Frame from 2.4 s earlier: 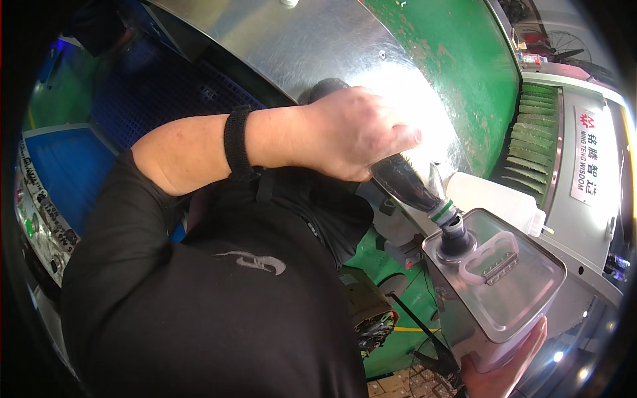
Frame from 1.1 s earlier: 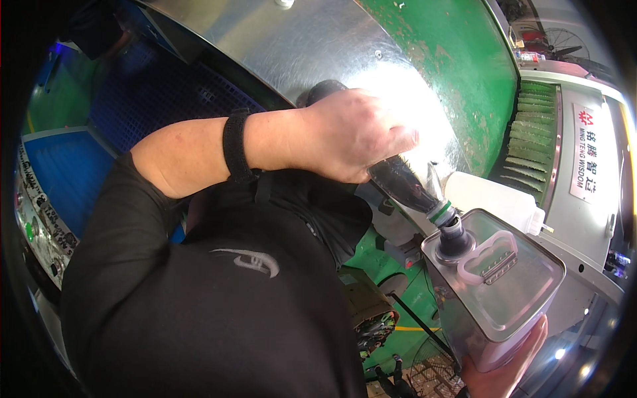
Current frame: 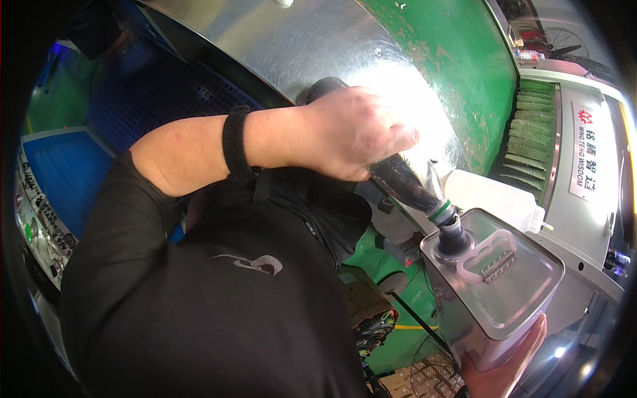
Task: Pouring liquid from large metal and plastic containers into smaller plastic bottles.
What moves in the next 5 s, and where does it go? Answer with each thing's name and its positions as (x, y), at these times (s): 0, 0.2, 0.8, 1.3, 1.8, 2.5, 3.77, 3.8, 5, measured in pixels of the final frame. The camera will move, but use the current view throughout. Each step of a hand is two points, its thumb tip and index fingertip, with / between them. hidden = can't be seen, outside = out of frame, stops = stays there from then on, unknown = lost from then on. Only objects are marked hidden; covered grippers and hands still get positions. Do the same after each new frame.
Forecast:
left hand: (364, 162)/(398, 141) (364, 162)/(399, 142) (369, 158)/(399, 140) (366, 161)/(401, 140) (370, 159)/(402, 138) (370, 161)/(405, 140) (379, 158)/(405, 135) stops

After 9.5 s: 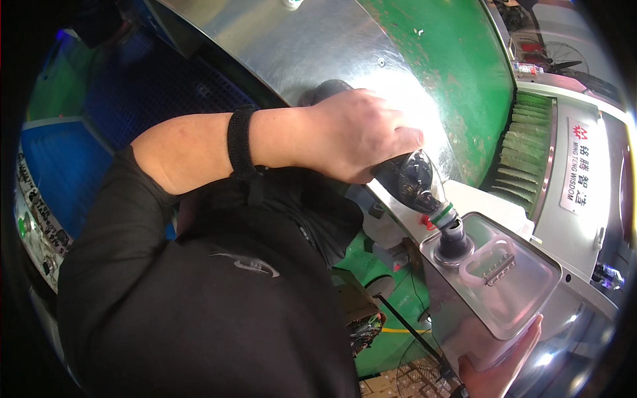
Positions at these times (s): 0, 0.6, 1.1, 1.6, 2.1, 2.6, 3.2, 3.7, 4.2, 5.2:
rectangular metal can: (485, 292) (483, 293) (482, 287) (472, 281) (475, 266) (483, 141) (464, 125) (482, 137) stops
green-labeled plastic bottle: (385, 162) (386, 163) (388, 161) (398, 162) (438, 150) outside (204, 4) (160, 23) (166, 24) (254, 134)
white and green bottle cap: (291, 3) (291, 3) (291, 3) (291, 3) (291, 3) (291, 3) (291, 3) (291, 3) (306, 8) (309, 181)
left hand: (368, 169)/(411, 143) (370, 169)/(413, 144) (371, 167)/(415, 140) (380, 168)/(417, 135) (411, 166)/(460, 127) (309, 32)/outside (242, 67)/outside (189, 65)/(168, 2) (185, 55)/outside (250, 183)/(279, 108)

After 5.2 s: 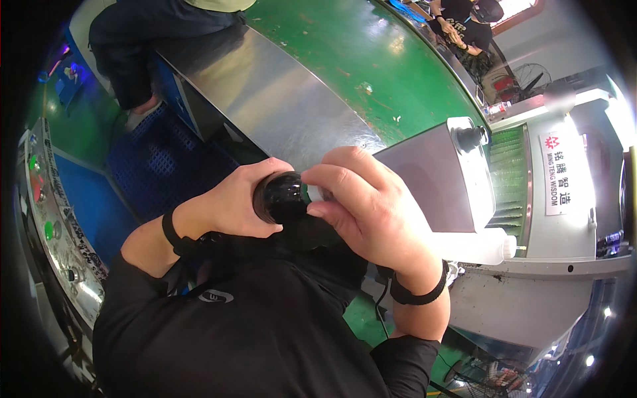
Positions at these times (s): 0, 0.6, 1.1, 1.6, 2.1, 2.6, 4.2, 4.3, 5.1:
rectangular metal can: (441, 174) (441, 174) (441, 174) (441, 174) (441, 174) (425, 185) (437, 181) stops
green-labeled plastic bottle: (280, 197) (261, 226) (262, 208) (277, 204) (295, 113) (381, 35) (415, 53) stops
white and green bottle cap: (316, 193) hidden hidden hidden (339, 59) (406, 9) (445, 38) stops
purple-labeled plastic bottle: hidden (613, 240) (613, 240) (613, 240) (613, 240) (613, 240) (613, 240) (613, 240) (616, 259)
left hand: (277, 230)/(295, 181) (272, 253)/(294, 211) (279, 226)/(289, 182) (284, 230)/(295, 183) (301, 148)/(304, 94) (390, 50)/(386, 28) (379, 40)/(370, 23) (377, 40)/(369, 23) (334, 101)/(338, 73)
right hand: (316, 212)/(311, 185) (295, 236)/(324, 227) (294, 203)/(317, 199) (311, 184)/(324, 174) (421, 228)/(490, 213) (412, 220)/(471, 206) (550, 260)/(574, 252) (560, 249)/(583, 242) (609, 253)/(609, 280)

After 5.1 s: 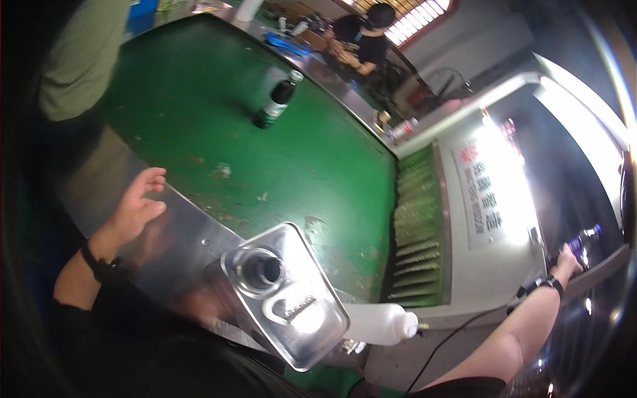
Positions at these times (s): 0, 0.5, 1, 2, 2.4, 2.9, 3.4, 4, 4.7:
purple-labeled plastic bottle: (579, 245) (585, 208) outside (188, 361) (187, 365) (203, 379) (212, 380) (223, 385) (202, 357)
purple bottle cap: (597, 230) hidden hidden outside hidden hidden hidden hidden hidden
left hand: (159, 210)/(162, 171) (153, 221)/(150, 181) unknown
right hand: (567, 242)/(575, 266) (579, 207)/(583, 203) outside (208, 391)/(238, 381) (212, 375)/(244, 383) (231, 386)/(253, 397) (242, 385)/outside (251, 390)/outside (213, 347)/(233, 356)

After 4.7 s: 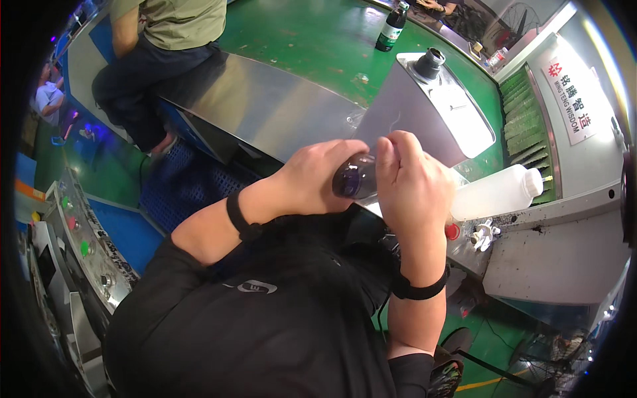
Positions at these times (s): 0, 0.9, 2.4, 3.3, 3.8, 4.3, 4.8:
rectangular metal can: (428, 111) (428, 111) (428, 111) (412, 133) (396, 117) (398, 148) (436, 216)
purple-labeled plastic bottle: (355, 177) (355, 224) (297, 172) (289, 125) (283, 124) (282, 128) (336, 163)
purple bottle cap: hidden (400, 228) (421, 219) (421, 223) hidden hidden hidden
left hand: (352, 194)/(364, 150) (344, 244)/(371, 203) (303, 202)/(309, 148) (300, 162)/(293, 99) (292, 154)/(281, 97) (288, 156)/(279, 101) (325, 184)/(335, 132)
right hand: (379, 144)/(397, 157) (384, 219)/(394, 198) (418, 230)/(433, 220) (417, 170)/(442, 158) (409, 155)/(470, 137) (428, 238)/(472, 193) (454, 301)/(507, 255)

